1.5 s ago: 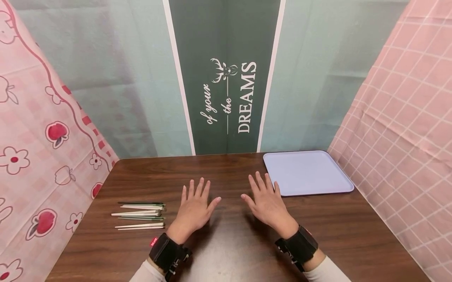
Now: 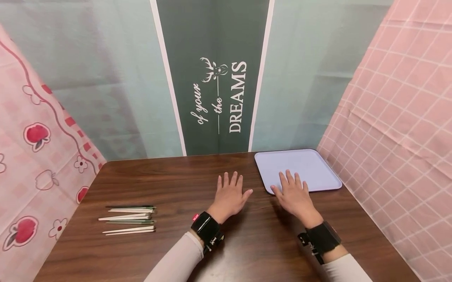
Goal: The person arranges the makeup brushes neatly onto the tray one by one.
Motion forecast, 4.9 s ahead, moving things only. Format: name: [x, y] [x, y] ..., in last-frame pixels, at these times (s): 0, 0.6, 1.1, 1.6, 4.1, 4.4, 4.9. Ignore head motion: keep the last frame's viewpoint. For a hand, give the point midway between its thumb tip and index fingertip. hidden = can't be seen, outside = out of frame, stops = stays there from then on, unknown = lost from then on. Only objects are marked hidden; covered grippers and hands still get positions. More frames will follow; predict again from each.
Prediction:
lavender plastic tray: [297, 170] [297, 170] [297, 170] [295, 171] [282, 179] [276, 183] [267, 189]
right hand: [282, 181] [306, 177] [323, 177] [333, 177] unknown

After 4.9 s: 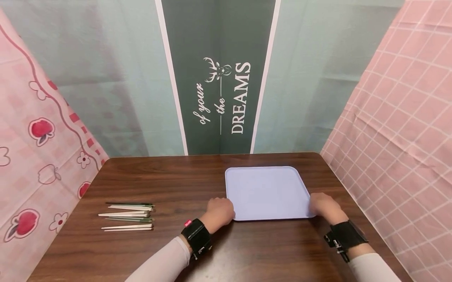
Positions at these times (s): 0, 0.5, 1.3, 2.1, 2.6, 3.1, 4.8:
lavender plastic tray: [267, 192] [257, 197] [243, 205] [229, 210] [225, 211] stops
left hand: [233, 217] [220, 223] [200, 231] [184, 236] [178, 237] [176, 236] [136, 232]
right hand: [321, 210] [313, 217] [299, 224] [284, 232] [279, 233] stops

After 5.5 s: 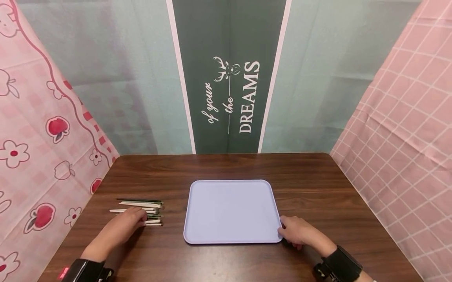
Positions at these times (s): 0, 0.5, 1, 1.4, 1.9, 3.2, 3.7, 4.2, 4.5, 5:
white makeup brush: [141, 222] [148, 215] [159, 216] [181, 218] [202, 214] [242, 211] [256, 208] [263, 209] [266, 208] [267, 208]
left hand: [146, 226] [153, 217] [165, 214] [188, 213] [208, 209] [247, 205] [260, 205] [266, 205] [269, 204] [271, 203]

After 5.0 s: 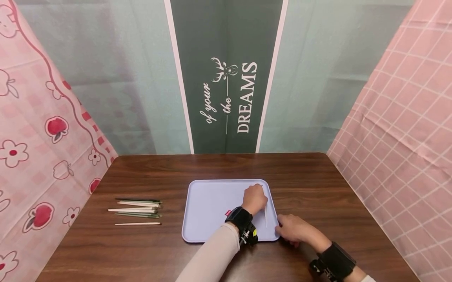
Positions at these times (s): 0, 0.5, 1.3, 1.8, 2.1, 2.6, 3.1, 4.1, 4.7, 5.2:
left hand: [269, 202] [271, 203] [266, 197] [256, 199] [249, 199] [236, 202] [221, 206] [190, 214] [177, 218] [163, 220]

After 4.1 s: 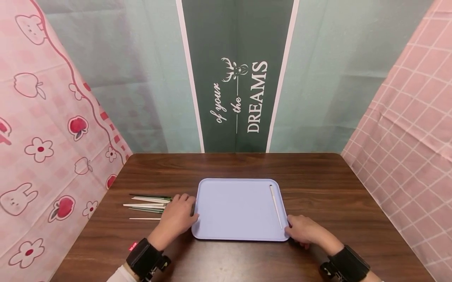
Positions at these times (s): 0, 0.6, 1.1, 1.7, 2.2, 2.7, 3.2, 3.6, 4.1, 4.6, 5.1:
white makeup brush: [150, 219] [150, 219] [150, 219] [150, 219] [150, 219] [150, 219] [151, 216] [151, 218] [152, 215] [154, 209] [163, 212]
left hand: [199, 211] [187, 215] [174, 216] [162, 221] [160, 224] [159, 223] [158, 224] [156, 224] [159, 220] [170, 212] [179, 211]

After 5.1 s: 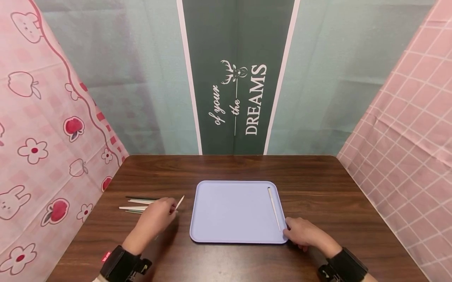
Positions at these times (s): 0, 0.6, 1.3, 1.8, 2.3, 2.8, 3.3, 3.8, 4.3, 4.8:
white makeup brush: [172, 215] [186, 213] [205, 212] [217, 210] [230, 210] [244, 211] [254, 210] [259, 209] [264, 209] [265, 208]
left hand: [177, 213] [191, 210] [210, 205] [222, 203] [234, 203] [249, 204] [258, 204] [263, 204] [267, 204] [269, 204]

